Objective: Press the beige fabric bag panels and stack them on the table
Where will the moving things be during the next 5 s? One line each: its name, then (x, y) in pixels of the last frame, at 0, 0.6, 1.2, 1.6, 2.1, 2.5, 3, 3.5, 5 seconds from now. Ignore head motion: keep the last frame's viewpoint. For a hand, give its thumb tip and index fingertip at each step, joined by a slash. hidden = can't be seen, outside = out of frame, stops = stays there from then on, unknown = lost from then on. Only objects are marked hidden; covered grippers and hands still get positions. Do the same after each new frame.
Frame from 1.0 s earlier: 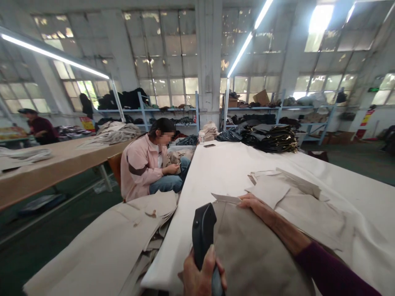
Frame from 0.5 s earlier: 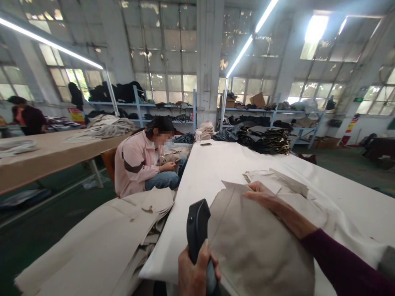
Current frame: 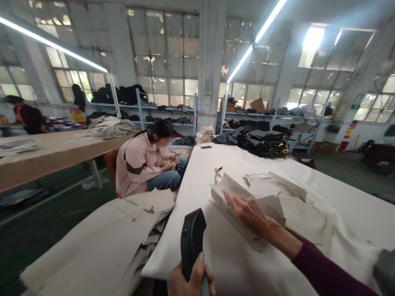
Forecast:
black handheld garment tool: (198, 243) (194, 260) (202, 238) (192, 247) (188, 254) (189, 254) (190, 254) (209, 247) (259, 272)
beige fabric bag panel: (248, 214) (240, 224) (241, 219) (241, 220) (240, 218) (239, 218) (239, 218) (238, 217) (240, 224)
right hand: (238, 205)/(225, 194) (230, 249)/(223, 256) (230, 244)/(226, 255) (224, 237)/(215, 242) (222, 238)/(211, 239) (221, 240)/(209, 236) (221, 234)/(209, 215) (223, 229)/(215, 224) (269, 245)/(263, 244)

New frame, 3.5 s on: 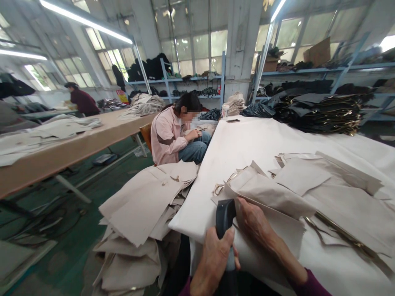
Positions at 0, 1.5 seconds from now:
black handheld garment tool: (225, 226) (283, 270)
beige fabric bag panel: (262, 201) (264, 210)
left hand: (235, 224)/(236, 248) (303, 281)/outside
right hand: (243, 210)/(235, 203) (303, 243)/(293, 239)

